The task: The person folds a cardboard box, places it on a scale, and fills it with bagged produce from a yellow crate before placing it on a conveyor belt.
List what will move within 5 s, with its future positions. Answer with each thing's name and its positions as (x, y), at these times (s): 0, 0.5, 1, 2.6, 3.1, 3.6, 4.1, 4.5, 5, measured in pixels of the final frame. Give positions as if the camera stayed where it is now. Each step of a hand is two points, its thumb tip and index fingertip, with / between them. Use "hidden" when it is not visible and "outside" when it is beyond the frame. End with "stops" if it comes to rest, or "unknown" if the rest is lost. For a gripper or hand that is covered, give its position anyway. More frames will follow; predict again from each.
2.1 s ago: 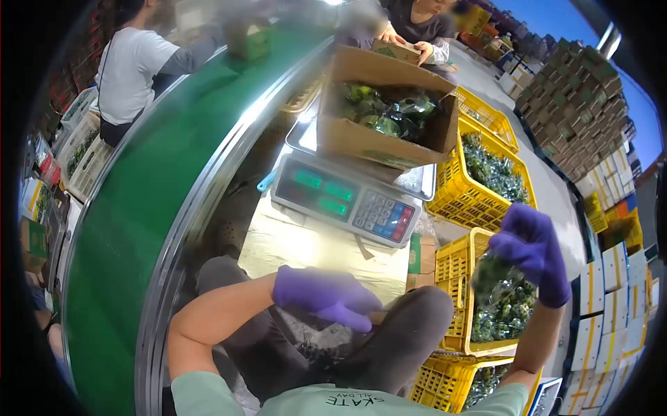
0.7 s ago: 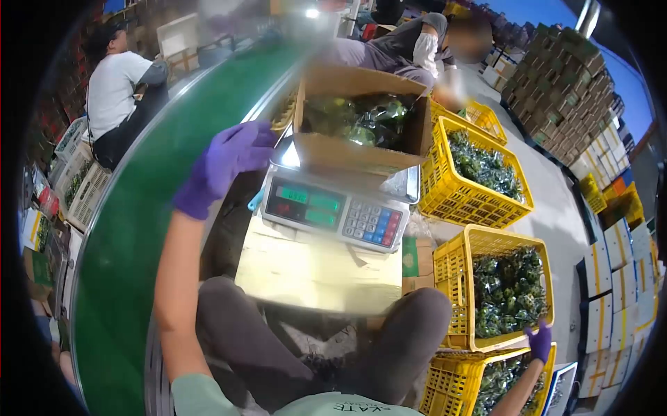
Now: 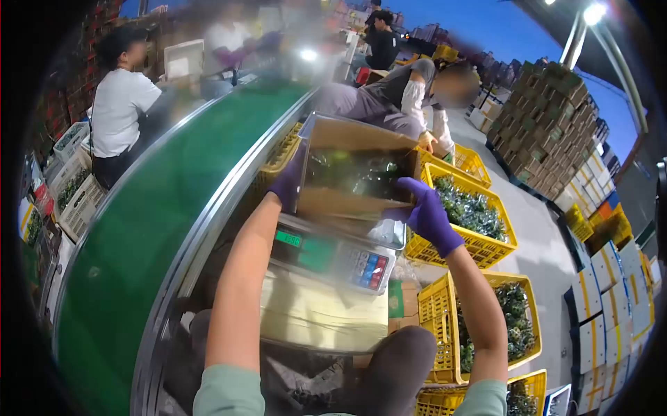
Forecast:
cardboard produce box with green print: (356, 175) (317, 305) (303, 325) (307, 312) (306, 325) (307, 328) (307, 309) (308, 313) (311, 317)
left hand: (323, 162)/(328, 153) (272, 283)/(277, 276) (296, 338)/(306, 317) (335, 327)/(335, 316) (286, 332)/(276, 327) (292, 321)/(285, 314) (264, 286)/(268, 243) (255, 301)/(259, 259) (234, 275)/(246, 244)
right hand: (386, 212)/(398, 187) (366, 370)/(369, 341) (347, 345)/(349, 323) (340, 352)/(335, 349) (311, 321)/(317, 309) (326, 345)/(330, 332) (328, 321)/(337, 300) (343, 331)/(346, 326) (376, 323)/(380, 308)

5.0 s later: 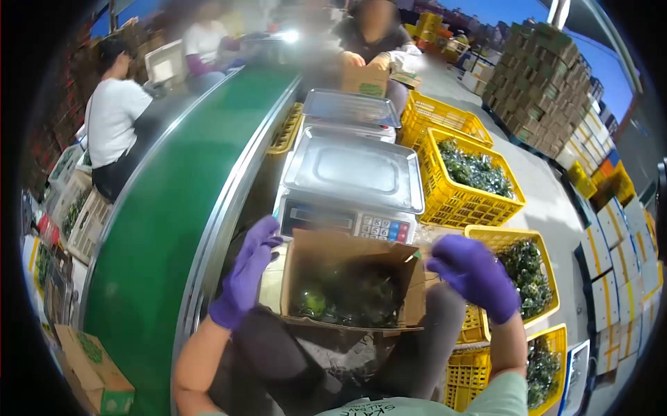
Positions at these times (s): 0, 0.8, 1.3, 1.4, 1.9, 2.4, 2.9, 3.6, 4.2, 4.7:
cardboard produce box with green print: (354, 283) (354, 293) (349, 298) (345, 299) (361, 321) (279, 249) (231, 104) stops
left hand: (271, 253)/(276, 222) (306, 268)/(325, 261) (331, 301)/(321, 255) (333, 299)/(316, 253) (354, 307)/(353, 247) (200, 235)/(155, 163) (227, 227)/(187, 170) (387, 257)/(396, 226) (375, 256)/(376, 226) (377, 258)/(379, 227)
right hand: (419, 278)/(421, 263) (389, 308)/(394, 289) (383, 297)/(380, 273) (383, 299)/(381, 278) (400, 347)/(409, 320) (312, 271)/(300, 262) (204, 170)/(222, 146) (426, 287)/(444, 280) (423, 276)/(432, 269) (426, 265)/(436, 257)

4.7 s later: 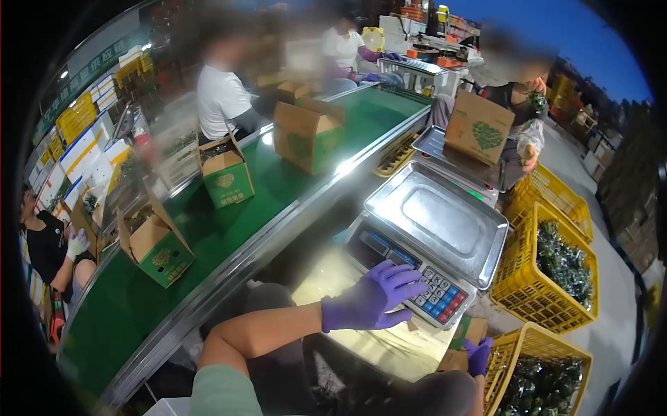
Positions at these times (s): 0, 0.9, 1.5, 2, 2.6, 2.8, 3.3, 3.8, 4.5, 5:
cardboard produce box with green print: (464, 343) (563, 356) outside (384, 369) outside outside (392, 413) (400, 381) (398, 380) (470, 244)
left hand: (407, 314)/(424, 285) (420, 374)/(451, 347) outside (329, 357)/(343, 307) outside/(365, 380) outside/(390, 388) (318, 332)/(348, 278) (408, 336)/(456, 319) (376, 396)/(432, 343) (488, 295)/(486, 250)
right hand: (468, 344)/(481, 341) (584, 386)/(598, 377) outside/(560, 392) (472, 383)/(472, 364) (497, 396)/(531, 356) (484, 374)/(535, 344) outside/(482, 389) (412, 389)/(439, 377) (408, 361)/(439, 311) (543, 369)/(552, 372)

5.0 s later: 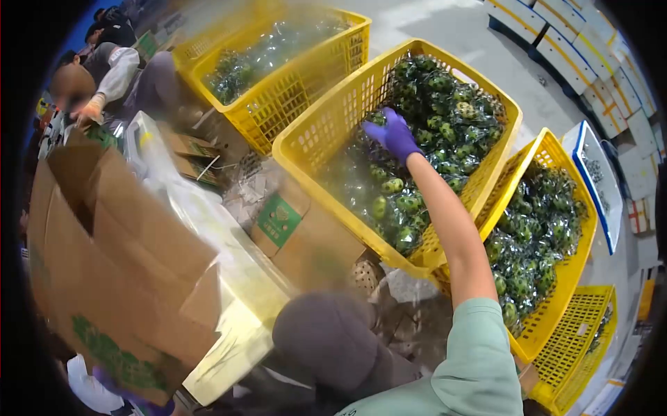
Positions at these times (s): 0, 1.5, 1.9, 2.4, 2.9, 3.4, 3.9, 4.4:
cardboard produce box with green print: (120, 270) (268, 182) (244, 188) (247, 193) (235, 200) (251, 202) (240, 187) (239, 199)
crumpled clear plastic bag: hidden hidden hidden hidden hidden (56, 127) (226, 406) (226, 406)
left hand: (103, 371)/(87, 332) (225, 229)/(252, 204) (214, 243)/(233, 214) (213, 242)/(232, 210) (208, 243)/(227, 212) (214, 236)/(240, 207) (218, 242)/(240, 210) (199, 248)/(219, 214)
right hand: (362, 130)/(383, 111) (271, 170)/(241, 120) (365, 155)/(368, 153) (362, 155)/(365, 148) (378, 154)/(379, 145) (396, 0)/outside (345, 43)/(340, 29) (380, 191)/(382, 183)

